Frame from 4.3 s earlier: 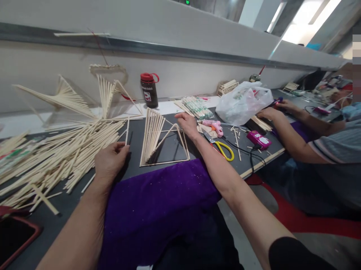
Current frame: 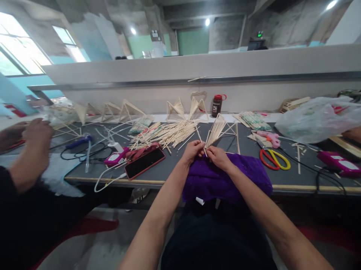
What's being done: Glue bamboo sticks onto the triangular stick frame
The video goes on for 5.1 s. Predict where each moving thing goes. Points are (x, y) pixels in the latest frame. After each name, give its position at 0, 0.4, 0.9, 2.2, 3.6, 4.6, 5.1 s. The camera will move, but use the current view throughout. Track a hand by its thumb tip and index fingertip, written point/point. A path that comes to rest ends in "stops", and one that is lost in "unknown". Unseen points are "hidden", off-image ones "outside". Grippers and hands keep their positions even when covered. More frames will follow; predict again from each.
single bamboo stick: (201, 143) (201, 142) (203, 144) (205, 143) (209, 153) stops
left hand: (206, 143)/(203, 146) (205, 142)/(204, 145) (205, 141)/(204, 142) (209, 145)/(208, 147) (214, 154)/(210, 156) stops
right hand: (207, 152)/(206, 156) (208, 147)/(209, 151) (207, 150)/(207, 155) (208, 151)/(208, 155) (214, 144)/(212, 144) (214, 146)/(210, 148) (215, 143)/(210, 145)

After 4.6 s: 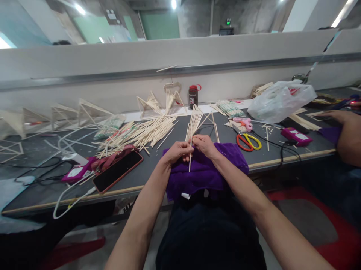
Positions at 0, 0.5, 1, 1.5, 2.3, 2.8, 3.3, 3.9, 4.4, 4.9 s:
single bamboo stick: (191, 149) (189, 148) (190, 150) (184, 143) (188, 147) (189, 148) (186, 148) (184, 145) (184, 149) (179, 154)
left hand: (195, 150)/(191, 153) (193, 149)/(192, 152) (194, 150)/(193, 153) (187, 145)/(190, 147) (193, 147)/(193, 150) (194, 149)/(190, 151) (189, 145)/(194, 146) (188, 146)/(189, 146) (191, 148)/(191, 149) (193, 149)/(190, 153)
right hand: (193, 141)/(189, 143) (193, 138)/(189, 140) (193, 141)/(190, 142) (193, 141)/(192, 143) (190, 140)/(189, 140) (192, 141)/(189, 142) (200, 135)/(201, 139) (202, 132)/(197, 135) (201, 132)/(200, 133) (197, 141)/(194, 143)

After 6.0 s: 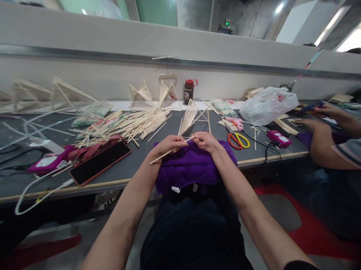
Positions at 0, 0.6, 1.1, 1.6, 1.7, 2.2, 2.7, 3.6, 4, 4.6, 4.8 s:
single bamboo stick: (173, 150) (172, 148) (174, 150) (174, 148) (174, 146) (175, 140) (175, 141) (176, 141) (177, 140) (176, 137) (175, 137)
left hand: (188, 145)/(184, 148) (187, 142)/(185, 145) (189, 143)/(187, 147) (184, 136)/(187, 141) (182, 134)/(184, 137) (178, 128)/(182, 131) (180, 131)/(180, 132) (177, 130)/(179, 133) (180, 133)/(181, 132) (177, 129)/(176, 131) (175, 128)/(178, 128)
right hand: (194, 137)/(191, 138) (192, 136)/(188, 136) (194, 137)/(190, 139) (197, 133)/(197, 137) (197, 134)/(196, 137) (182, 140)/(181, 141) (175, 140)/(178, 144) (178, 138)/(177, 140) (177, 138)/(180, 141) (184, 135)/(187, 138) (190, 131)/(193, 135)

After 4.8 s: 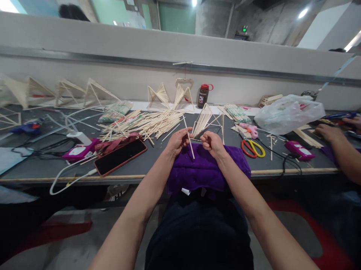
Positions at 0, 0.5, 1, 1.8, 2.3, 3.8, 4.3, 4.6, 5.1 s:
single bamboo stick: (189, 138) (194, 141) (198, 143) (199, 145) (189, 135) (189, 132) (195, 134) (198, 136) (206, 139)
left hand: (190, 130)/(192, 130) (198, 140)/(200, 133) (202, 145)/(202, 135) (204, 146)/(198, 144) (191, 133)/(192, 132) (193, 131)/(193, 132) unknown
right hand: (204, 134)/(207, 138) (201, 136)/(202, 134) (201, 134)/(200, 136) (202, 135)/(200, 137) (208, 129)/(202, 133) (262, 108)/(259, 109) unknown

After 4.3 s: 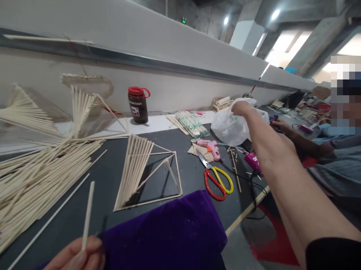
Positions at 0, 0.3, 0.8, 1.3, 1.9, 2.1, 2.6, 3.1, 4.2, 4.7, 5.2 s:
single bamboo stick: outside outside outside (154, 263) (167, 261) (168, 269) outside (156, 252) outside outside outside

